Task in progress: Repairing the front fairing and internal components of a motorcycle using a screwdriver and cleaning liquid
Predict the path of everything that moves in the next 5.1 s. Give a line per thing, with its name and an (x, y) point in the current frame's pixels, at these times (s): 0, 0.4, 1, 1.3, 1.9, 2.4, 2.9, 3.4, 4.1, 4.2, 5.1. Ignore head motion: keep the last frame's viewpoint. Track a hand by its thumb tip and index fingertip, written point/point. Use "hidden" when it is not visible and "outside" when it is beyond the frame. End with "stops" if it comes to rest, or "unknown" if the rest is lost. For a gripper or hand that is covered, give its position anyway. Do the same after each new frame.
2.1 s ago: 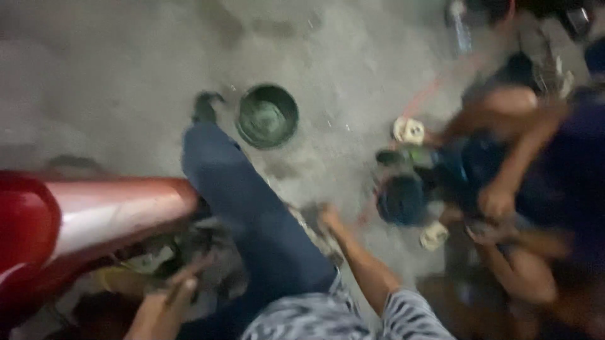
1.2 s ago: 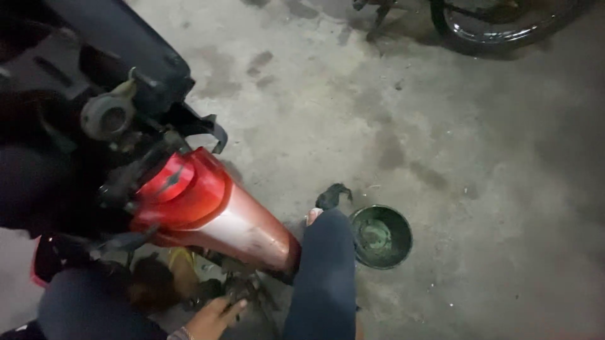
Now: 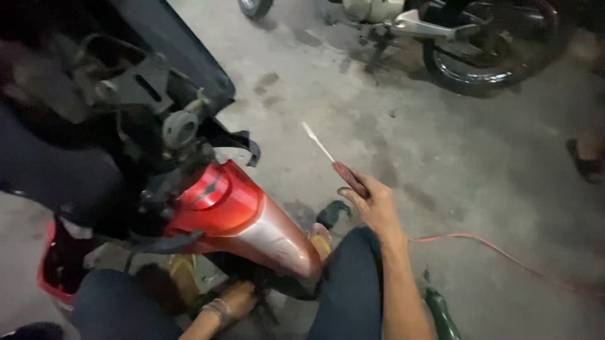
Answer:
red air blow gun with hose: (350, 178) (289, 151) (255, 173) (261, 161) (246, 149) (219, 158) (231, 155) (222, 148) (221, 145) (216, 146) (232, 152)
left hand: (253, 299)/(251, 298) (261, 300)/(264, 293) (265, 302)/(268, 298) (261, 303)/(266, 300) (249, 309)/(256, 307) (252, 316)/(251, 316) (250, 315)/(254, 314) (261, 311)/(264, 311) (248, 310)/(254, 299) (249, 308)/(255, 302) (256, 306)/(256, 295)
right hand: (344, 195)/(348, 173) (284, 171)/(282, 149) (254, 187)/(259, 169) (260, 178)/(265, 170) (248, 159)/(260, 165) (235, 170)/(243, 173) (231, 165)/(249, 162) (231, 159)/(248, 155) (225, 156)/(244, 155) (223, 160)/(242, 158) (244, 161)/(252, 165)

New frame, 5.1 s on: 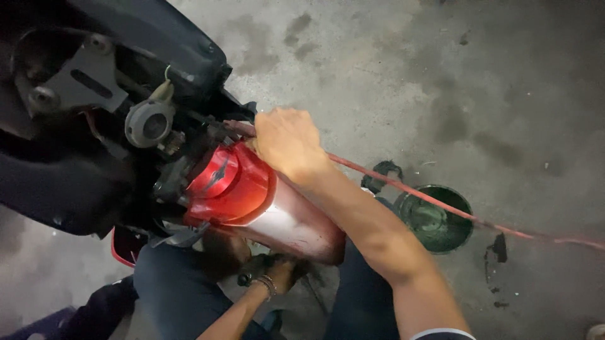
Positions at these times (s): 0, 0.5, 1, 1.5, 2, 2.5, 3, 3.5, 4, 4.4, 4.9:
red air blow gun with hose: (241, 128) (227, 134) (201, 105) (238, 107) (250, 81) (225, 58) (282, 106) hidden hidden hidden (393, 98)
left hand: (303, 273)/(304, 262) (301, 287)/(303, 279) (302, 283)/(309, 275) (303, 271)/(308, 266) (305, 270)/(311, 261) (305, 270)/(310, 262) (299, 271)/(304, 267) (296, 258)/(289, 249) (283, 258)/(285, 253) (289, 258)/(288, 249) (291, 259)/(285, 249)
right hand: (256, 137)/(268, 139) (238, 141)/(259, 145) (208, 117)/(225, 116) (244, 117)/(247, 95) (251, 93)/(259, 85) (208, 71)/(222, 45) (276, 114)/(297, 107) unknown

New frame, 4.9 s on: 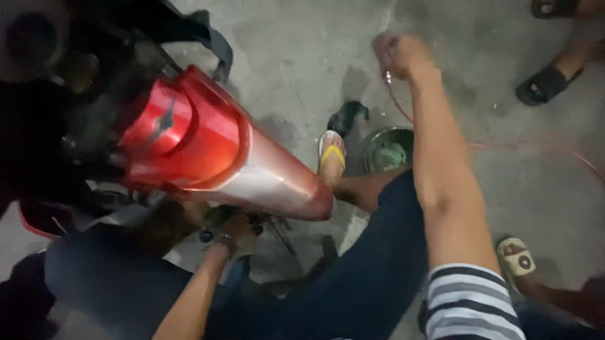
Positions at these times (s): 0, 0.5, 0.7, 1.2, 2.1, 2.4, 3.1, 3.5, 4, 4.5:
red air blow gun with hose: (383, 55) (436, 55) stops
dirty brown rag: hidden hidden (257, 216) (234, 298) outside outside outside outside outside outside
left hand: (258, 226)/(250, 215) (255, 205)/(254, 189) (251, 201)/(256, 195) (229, 269)/(232, 261) outside outside outside outside outside outside
right hand: (391, 68)/(396, 44) (328, 86)/(330, 56) (317, 87)/(318, 58) outside/(238, 236) outside outside outside outside outside outside

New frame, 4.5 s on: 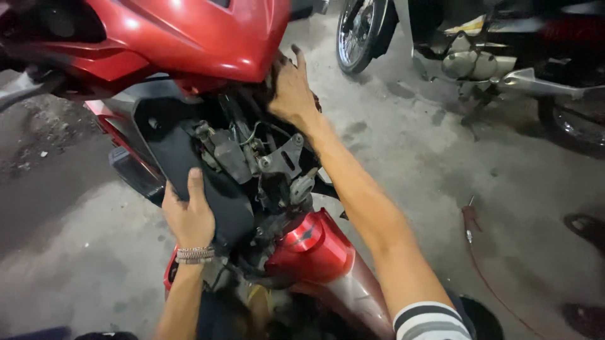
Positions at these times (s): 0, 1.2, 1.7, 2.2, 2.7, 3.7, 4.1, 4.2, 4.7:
dirty brown rag: (272, 80) (301, 59) (292, 72) (292, 76) (275, 84) (286, 89) (290, 94) (292, 92) (345, 111)
left hand: (193, 171)/(191, 166) (195, 164)/(196, 169) (193, 159)/(191, 156) (191, 159)/(192, 157) (193, 155)/(192, 147) (187, 151)/(186, 142) (189, 151)/(186, 149) (189, 152)/(186, 151) (192, 147)/(184, 146)
right hand: (263, 83)/(260, 56) (311, 56)/(319, 55) (289, 53)/(288, 17) (293, 85)/(291, 63) (283, 91)/(282, 81) (311, 123)/(287, 101) (304, 120)/(305, 108) (307, 113)/(299, 99) (347, 115)/(369, 92)

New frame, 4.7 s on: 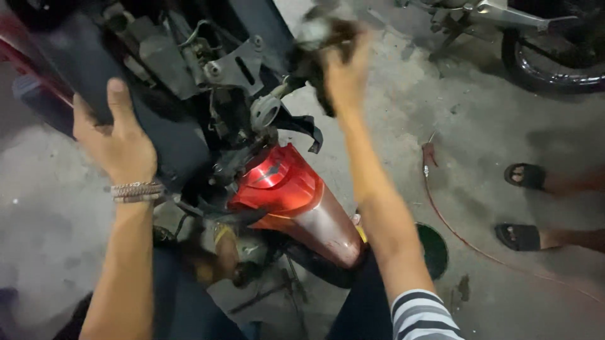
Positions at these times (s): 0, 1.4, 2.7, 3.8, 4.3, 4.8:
dirty brown rag: (320, 47) (321, 107) (283, 62) (304, 105) (292, 135) (285, 120)
left hand: (116, 82)/(107, 83) (109, 82)/(106, 79) (118, 81)/(111, 72) (124, 84)/(114, 75) (127, 85)/(121, 78) (133, 85)/(121, 74)
right hand: (322, 52)/(348, 23) (320, 99)/(330, 88) (284, 77)/(269, 64) (305, 94)/(316, 79) (298, 117)/(300, 108) (298, 90)/(289, 95)

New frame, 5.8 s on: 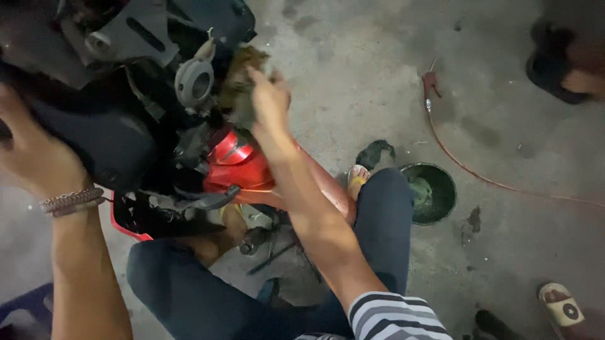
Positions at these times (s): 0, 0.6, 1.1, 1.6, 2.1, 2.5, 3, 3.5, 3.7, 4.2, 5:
dirty brown rag: (241, 87) (233, 110) (237, 87) (247, 86) (239, 87) (250, 58) (242, 67) (250, 64) (304, 42) (274, 65) (279, 64)
left hand: (1, 93)/(25, 88) (14, 98)/(31, 91) (20, 98)/(35, 83) (17, 87)/(30, 78) (17, 92)/(31, 82) (11, 92)/(21, 82) (5, 92)/(4, 79) (4, 95)/outside (11, 94)/(10, 87) (4, 94)/outside (6, 84)/outside
right hand: (259, 68)/(260, 67) (236, 83)/(233, 78) (235, 70)/(241, 55) (238, 76)/(264, 78) (248, 58)/(245, 67) (242, 60)/(253, 45) (239, 65)/(244, 65) (263, 53)/(279, 50) (305, 44)/(335, 40) (241, 65)/(237, 66) (268, 43)/(266, 43)

